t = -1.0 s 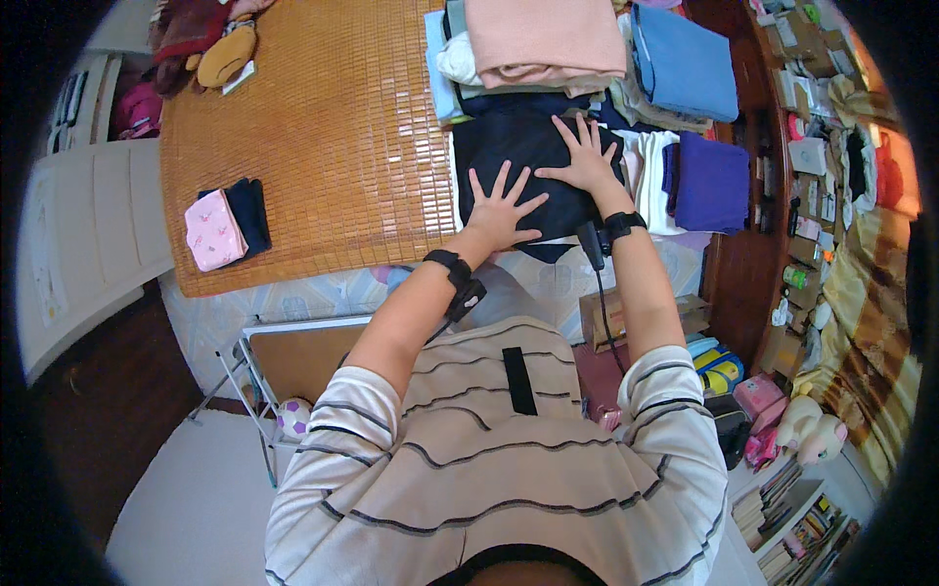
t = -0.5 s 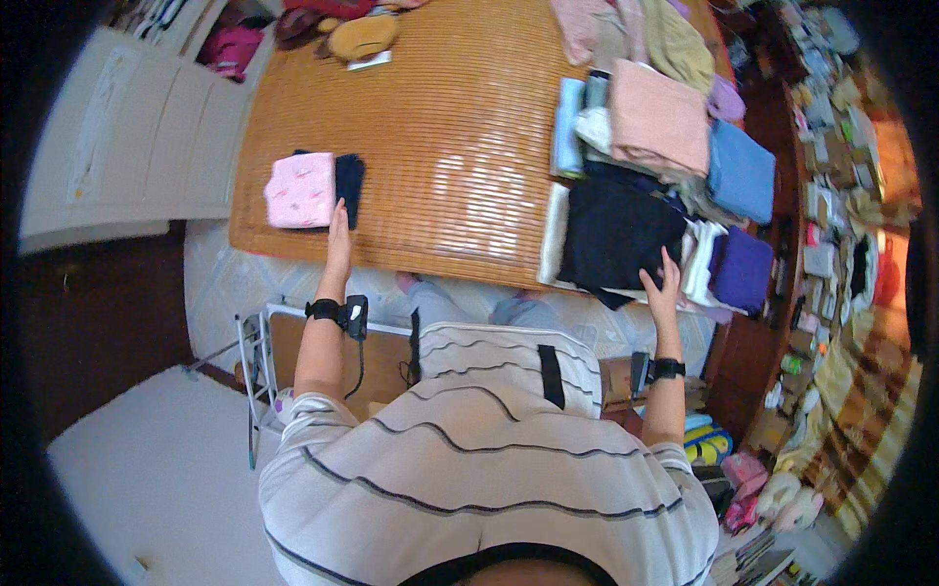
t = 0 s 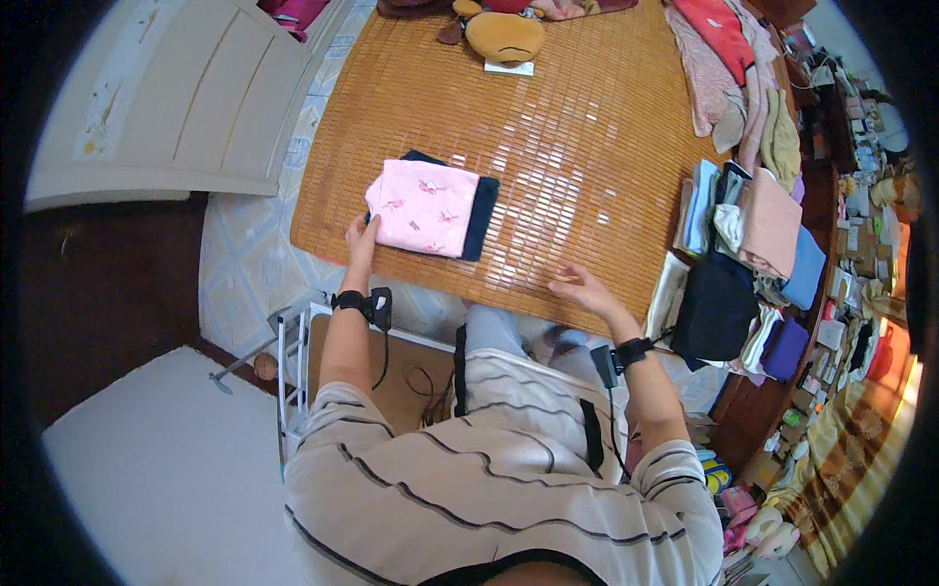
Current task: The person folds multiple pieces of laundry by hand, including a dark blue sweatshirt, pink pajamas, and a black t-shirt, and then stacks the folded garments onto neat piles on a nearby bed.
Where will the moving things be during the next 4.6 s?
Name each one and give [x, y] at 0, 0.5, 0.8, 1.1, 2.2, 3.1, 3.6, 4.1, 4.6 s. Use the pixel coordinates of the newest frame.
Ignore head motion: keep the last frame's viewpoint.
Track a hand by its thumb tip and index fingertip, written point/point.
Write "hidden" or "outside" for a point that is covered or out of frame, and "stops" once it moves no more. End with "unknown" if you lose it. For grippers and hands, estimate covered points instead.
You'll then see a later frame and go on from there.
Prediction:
folded pink pajamas and dark blue sweatshirt bundle: [428, 207] [446, 216] [444, 226] [466, 260] [746, 344] stops
left hand: [378, 219]/[364, 219] [410, 218]/[392, 217] [409, 242]/[408, 249] [426, 277]/[421, 280] [726, 339]/[713, 320] [751, 345]/[738, 333] [729, 407]/[721, 397] [748, 415]/[740, 410] [791, 358]/[788, 353]
right hand: [554, 287]/[562, 265] [470, 234]/[503, 231] [469, 233]/[483, 227] [493, 263]/[499, 253] [758, 369]/[758, 354] [730, 386]/[737, 373] [698, 465]/[695, 461] [716, 457]/[713, 453] [727, 462]/[723, 458]

